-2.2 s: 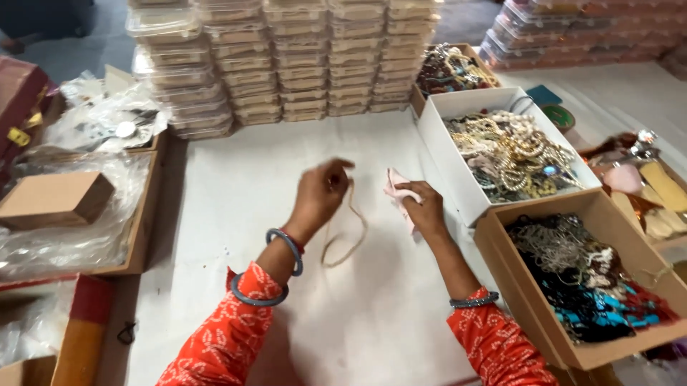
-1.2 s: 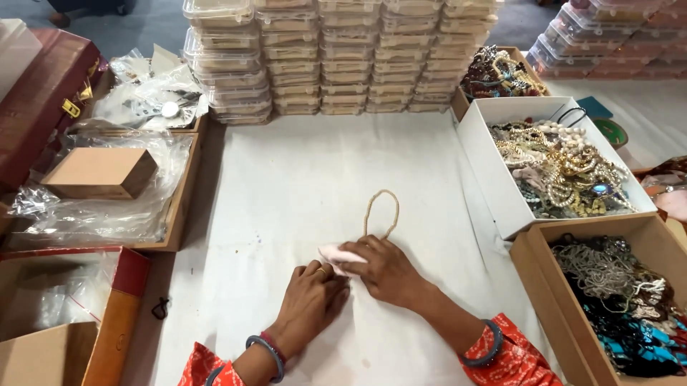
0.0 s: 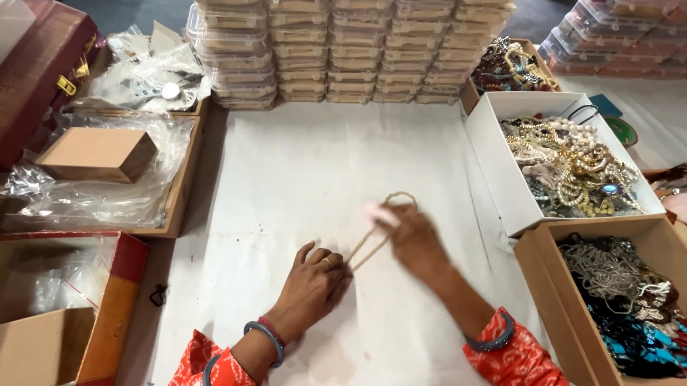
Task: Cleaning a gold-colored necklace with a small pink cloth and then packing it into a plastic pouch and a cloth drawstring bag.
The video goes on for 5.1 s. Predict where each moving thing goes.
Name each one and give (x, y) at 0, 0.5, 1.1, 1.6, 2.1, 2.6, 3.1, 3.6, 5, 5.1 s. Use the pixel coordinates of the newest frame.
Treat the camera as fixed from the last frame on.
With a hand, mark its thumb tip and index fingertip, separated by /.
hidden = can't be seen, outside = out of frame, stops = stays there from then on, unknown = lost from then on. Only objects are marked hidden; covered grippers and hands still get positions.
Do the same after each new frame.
gold-colored beaded necklace: (375, 236) (375, 240) (372, 241) (381, 228) (384, 220) (371, 242) (364, 248) (360, 248) (383, 219) (393, 206)
small pink cloth: (381, 217) (387, 210) (405, 224) (376, 244) (357, 242) (423, 195) (423, 192) (398, 198) (427, 196) (428, 196)
left hand: (346, 279)/(345, 274) (344, 278)/(344, 271) (341, 276)/(334, 273) (333, 278)/(331, 274) (335, 277)/(333, 274) (353, 248)/(347, 243) (355, 233)/(349, 229) (334, 251)/(331, 248) (405, 166)/(409, 153) (418, 163)/(424, 149)
right hand: (397, 234)/(373, 223) (403, 233)/(381, 222) (420, 239)/(404, 236) (396, 254)/(378, 242) (376, 255)/(355, 251) (435, 214)/(419, 197) (435, 211)/(418, 195) (410, 224)/(388, 210) (442, 207)/(424, 189) (443, 207)/(426, 188)

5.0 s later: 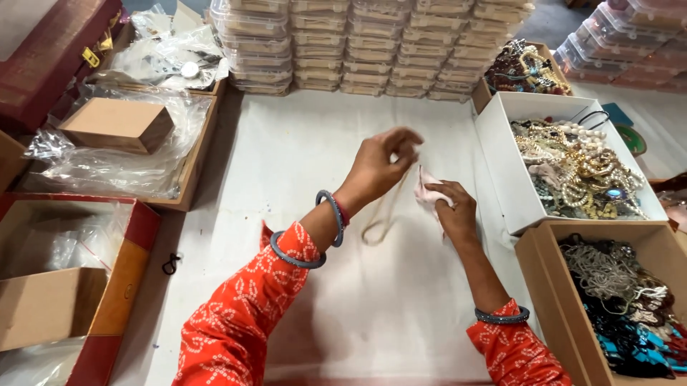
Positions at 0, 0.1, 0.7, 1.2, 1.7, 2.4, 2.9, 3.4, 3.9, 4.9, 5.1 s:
gold-colored beaded necklace: (386, 208) (397, 195) (376, 209) (381, 205) (366, 234) (390, 213) (391, 216) (369, 231) (370, 228) (380, 226) (403, 184)
small pink cloth: (430, 192) (431, 192) (371, 235) (348, 230) (376, 203) (341, 239) (353, 250) (388, 214) (431, 193) stops
left hand: (412, 158)/(416, 146) (425, 154)/(431, 141) (338, 274)/(343, 258) (340, 276)/(347, 255) (339, 274)/(346, 256) (336, 271)/(343, 255) (334, 267)/(341, 255) (334, 265)/(337, 257) (330, 256)/(328, 251) (401, 180)/(401, 174) (415, 161)/(420, 144)
right hand: (445, 204)/(428, 185) (446, 204)/(430, 184) (406, 232)/(384, 226) (384, 240)/(356, 229) (392, 216)/(377, 202) (378, 247)/(351, 239) (390, 251)/(365, 244) (408, 230)/(390, 219) (445, 214)/(430, 197) stops

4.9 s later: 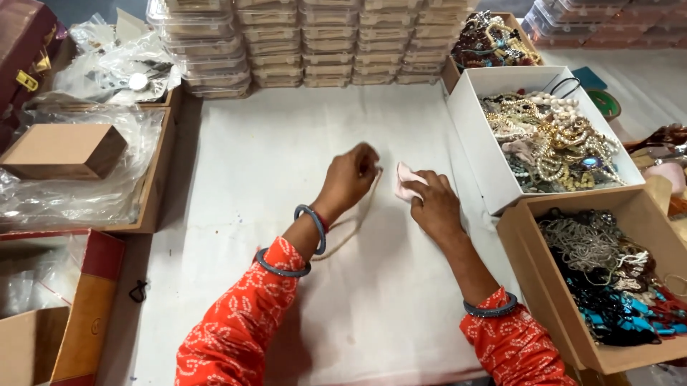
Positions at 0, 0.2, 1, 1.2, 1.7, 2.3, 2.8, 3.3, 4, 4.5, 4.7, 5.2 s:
gold-colored beaded necklace: (355, 219) (367, 176) (353, 200) (345, 213) (346, 216) (343, 217) (339, 227) (346, 224) (316, 215) (331, 231) (327, 230) (334, 233)
small pink cloth: (408, 183) (406, 183) (329, 246) (367, 201) (336, 212) (385, 187) (453, 196) stops
left hand: (372, 169)/(372, 163) (377, 151)/(380, 132) (319, 266)/(319, 258) (315, 264)/(318, 257) (314, 266)/(323, 263) (301, 255)/(303, 251) (314, 238)/(308, 235) (328, 226)/(331, 223) (289, 210)/(298, 191) (327, 234)/(332, 236) (324, 236)/(327, 232) (330, 242)/(336, 237)
right hand: (418, 200)/(404, 186) (418, 200)/(404, 185) (360, 251)/(335, 243) (385, 221)/(363, 209) (356, 221)/(336, 214) (394, 198)/(383, 183) (353, 217)/(348, 209) (360, 206)/(362, 203) (342, 226)/(344, 223) (335, 231)/(337, 227) (332, 234)/(334, 230) (338, 230)/(342, 226)

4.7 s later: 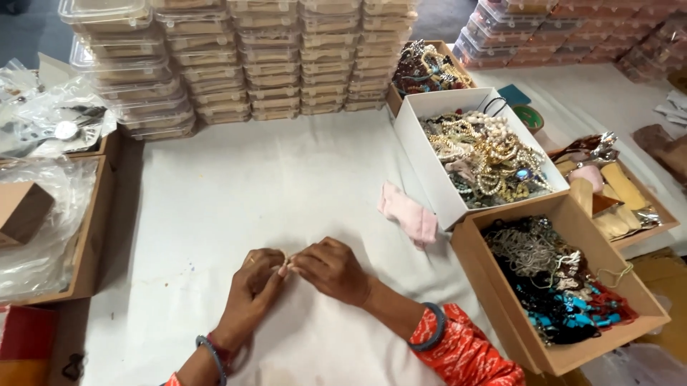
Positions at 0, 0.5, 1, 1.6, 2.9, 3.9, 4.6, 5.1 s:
gold-colored beaded necklace: (288, 264) (295, 266) (294, 264) (296, 263) (293, 257) (279, 239) (297, 258) (291, 250)
left hand: (285, 269)/(289, 265) (292, 275)/(298, 269) (286, 266)/(299, 266) (292, 269)/(298, 276) (289, 260)/(298, 256) (273, 250)/(281, 229) (294, 261)/(300, 258) (289, 254)/(297, 257)
right hand: (293, 267)/(294, 263) (298, 263)/(302, 259) (294, 261)/(297, 254) (299, 255)/(299, 246) (300, 272)/(293, 269) (308, 261)/(300, 255) (304, 257)/(304, 246) (307, 254)/(300, 234)

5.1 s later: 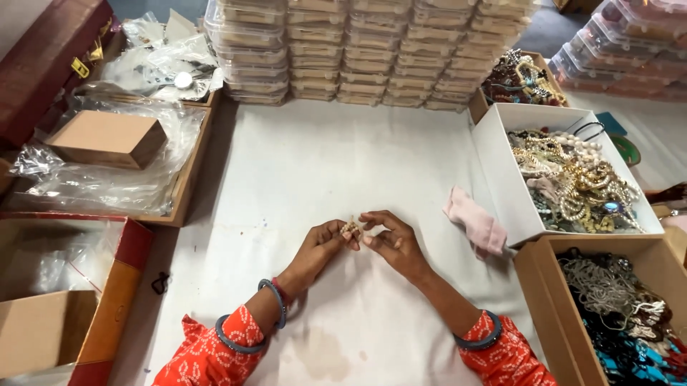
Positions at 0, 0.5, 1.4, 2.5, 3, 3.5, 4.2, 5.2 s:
gold-colored beaded necklace: (351, 231) (358, 235) (359, 234) (368, 229) (371, 230) (374, 228) (362, 228) (367, 222)
left hand: (349, 234)/(356, 238) (359, 245)/(360, 239) (349, 237)/(348, 223) (354, 252)/(361, 228) (357, 254)/(358, 218) (357, 255)/(361, 221) (354, 251)/(346, 214) (46, 256)/(38, 237)
right hand: (366, 238)/(363, 217) (360, 245)/(355, 223) (365, 237)/(362, 222) (375, 222)/(377, 212) (368, 245)/(369, 215) (369, 237)/(371, 213) (365, 242)/(362, 221) (368, 235)/(373, 206)

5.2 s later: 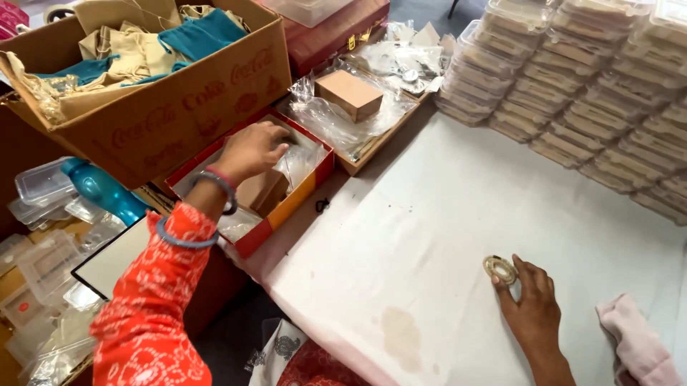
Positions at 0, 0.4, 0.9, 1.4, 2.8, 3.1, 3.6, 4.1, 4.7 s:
small clear plastic pouch: hidden hidden hidden (297, 125) (499, 261) (490, 265) (497, 259) (505, 276) (506, 269)
left hand: (285, 147)/(286, 134) (272, 153)/(290, 146) (269, 154)/(280, 151) (287, 119)/(283, 116) (485, 245)/(482, 244) (492, 251)/(493, 248) (496, 249)/(491, 236) (508, 285)/(509, 270) (499, 260)/(495, 263)
right hand: (494, 280)/(514, 259) (497, 280)/(514, 260) (496, 281)/(510, 266) (498, 280)/(511, 266) (499, 280)/(496, 274) (503, 284)/(501, 283) (506, 284)/(499, 284) (514, 281)/(508, 289) (518, 281)/(511, 283)

